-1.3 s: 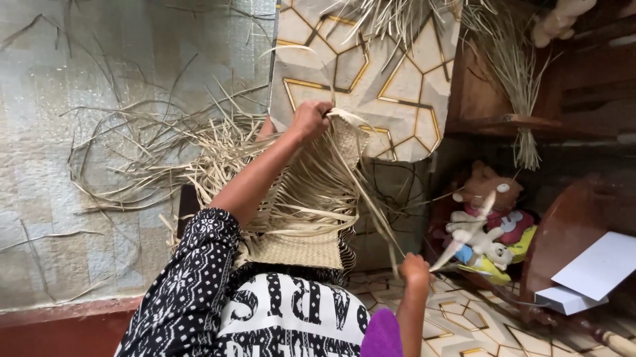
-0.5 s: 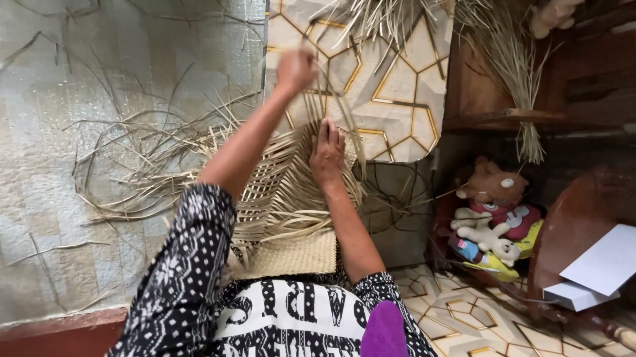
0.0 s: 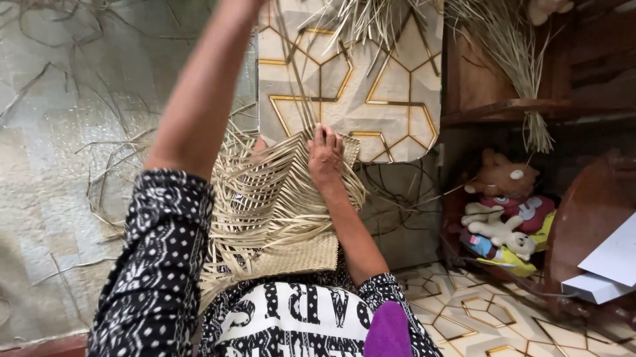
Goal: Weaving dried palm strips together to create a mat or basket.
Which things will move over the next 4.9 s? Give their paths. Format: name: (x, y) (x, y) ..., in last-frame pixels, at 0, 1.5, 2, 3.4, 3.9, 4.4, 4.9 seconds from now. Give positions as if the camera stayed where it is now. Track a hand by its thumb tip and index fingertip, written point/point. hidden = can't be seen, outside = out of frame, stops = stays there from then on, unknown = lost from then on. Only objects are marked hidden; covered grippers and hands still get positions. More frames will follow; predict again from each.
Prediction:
left hand: (297, 26)/(293, 27) (312, 118)/(309, 116) (313, 117)/(310, 116) (300, 131)/(303, 130) (301, 133)/(299, 137) (307, 134)/(306, 128) (301, 133)/(301, 132)
right hand: (306, 141)/(316, 124) (313, 133)/(318, 122) (317, 124)/(323, 123) (324, 141)/(333, 143) (325, 105)/(326, 108) (315, 49)/(313, 55) (316, 112)/(321, 114)

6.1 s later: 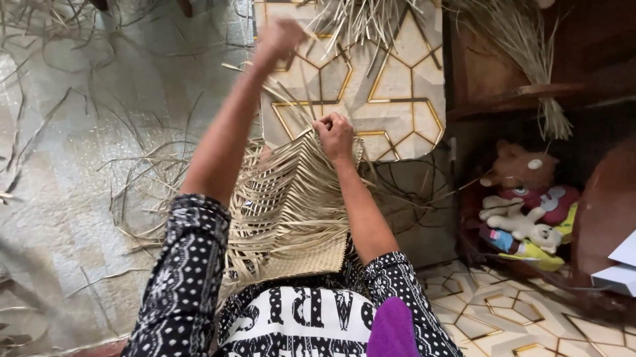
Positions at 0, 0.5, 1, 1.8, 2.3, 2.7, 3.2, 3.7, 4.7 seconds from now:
left hand: (296, 32)/(298, 40) (289, 123)/(287, 126) (305, 124)/(302, 137) (309, 132)/(307, 136) (307, 134)/(308, 137) (305, 136)/(309, 136) (306, 137)/(308, 135) (306, 134)/(307, 135) (313, 134)/(313, 133)
right hand: (316, 122)/(321, 126) (312, 120)/(320, 121) (314, 119)/(321, 118) (318, 120)/(314, 113) (322, 125)/(316, 121) (315, 132)/(316, 127) (309, 129)/(310, 124) (320, 137)/(313, 137) (321, 124)/(313, 121)

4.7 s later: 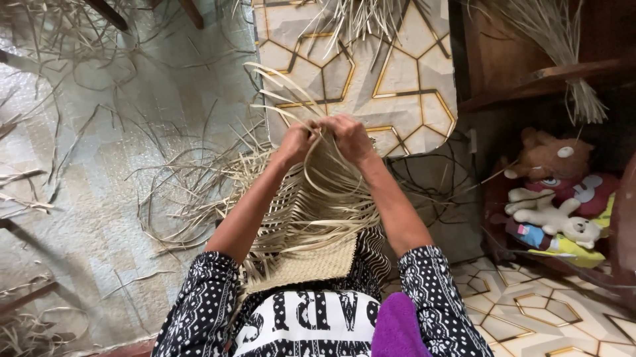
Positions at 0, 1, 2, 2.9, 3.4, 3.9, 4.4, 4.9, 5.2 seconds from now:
left hand: (320, 135)/(321, 134) (323, 133)/(329, 130) (326, 124)/(326, 125) (330, 124)/(322, 126) (322, 125)/(323, 121) (322, 125)/(323, 120) (317, 125)/(319, 119) outside (336, 141)/(332, 118)
right hand: (327, 125)/(318, 123) (329, 121)/(324, 120) (343, 126)/(321, 125) (335, 173)/(325, 168) (442, 266)/(437, 249) (470, 203)/(483, 186) (301, 172)/(322, 143) (302, 168)/(324, 142) (345, 158)/(342, 147)

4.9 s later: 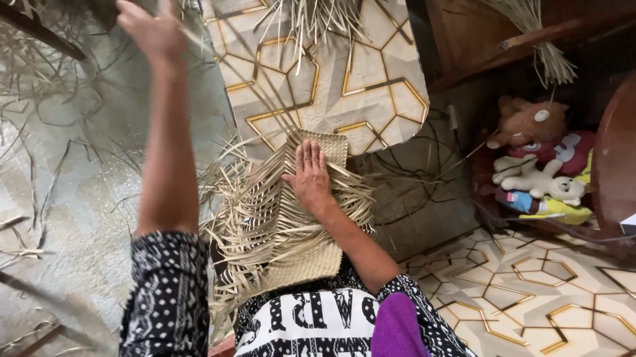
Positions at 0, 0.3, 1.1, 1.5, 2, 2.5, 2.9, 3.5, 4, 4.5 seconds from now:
left hand: (164, 11)/(155, 4) (311, 143)/(304, 120) (310, 157)/(305, 124) (308, 155)/(305, 121) (284, 120)/(291, 100) (292, 109)/(290, 113) (294, 126)/(287, 126) (289, 127)/(288, 127) (290, 123)/(288, 123) (283, 140)/(284, 139)
right hand: (281, 175)/(300, 145) (323, 158)/(319, 147) (313, 141)/(323, 106) (312, 152)/(320, 113) (305, 140)/(302, 130) (298, 135)/(305, 132) (295, 131)/(303, 130) stops

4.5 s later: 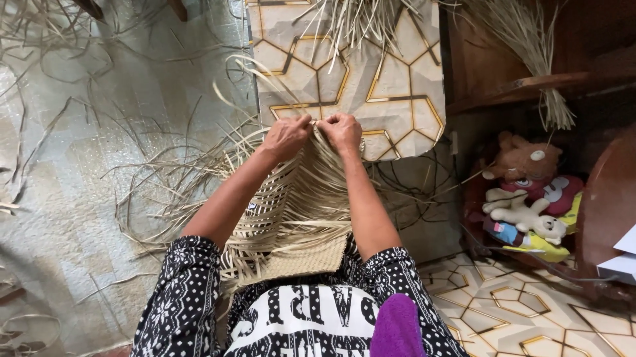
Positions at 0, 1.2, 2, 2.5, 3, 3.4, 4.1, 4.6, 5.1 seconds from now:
left hand: (302, 134)/(303, 132) (304, 123)/(298, 124) (303, 124)/(299, 126) (302, 124)/(302, 125) (305, 123)/(308, 121) (315, 124)/(314, 121) (316, 130)/(318, 131) (321, 128)/(323, 126) (317, 132)/(322, 132)
right hand: (316, 125)/(324, 125) (316, 130)/(313, 123) (300, 85)/(298, 82) (322, 108)/(322, 106) (317, 117)/(322, 117) (324, 114)/(325, 114) (325, 134)/(327, 134) (325, 134)/(334, 145) (312, 114)/(313, 107)

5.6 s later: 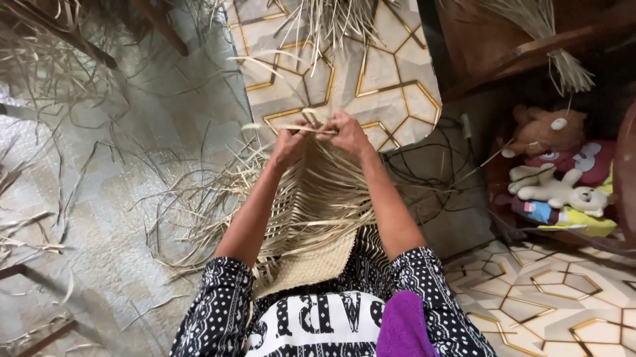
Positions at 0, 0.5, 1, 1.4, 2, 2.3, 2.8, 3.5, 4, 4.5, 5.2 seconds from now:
left hand: (312, 130)/(315, 131) (317, 132)/(319, 129) (318, 126)/(316, 132) (317, 127)/(319, 128) (318, 127)/(319, 128) (321, 126)/(319, 131) (285, 53)/(292, 57) (313, 112)/(313, 115) (316, 129)/(315, 130) (316, 123)/(316, 123) (312, 138)/(311, 140)
right hand: (314, 138)/(321, 132) (314, 119)/(315, 118) (313, 149)/(317, 151) (416, 147)/(441, 133) (351, 161)/(358, 165) (349, 158)/(346, 148) (317, 132)/(320, 127) (318, 129)/(320, 130) stops

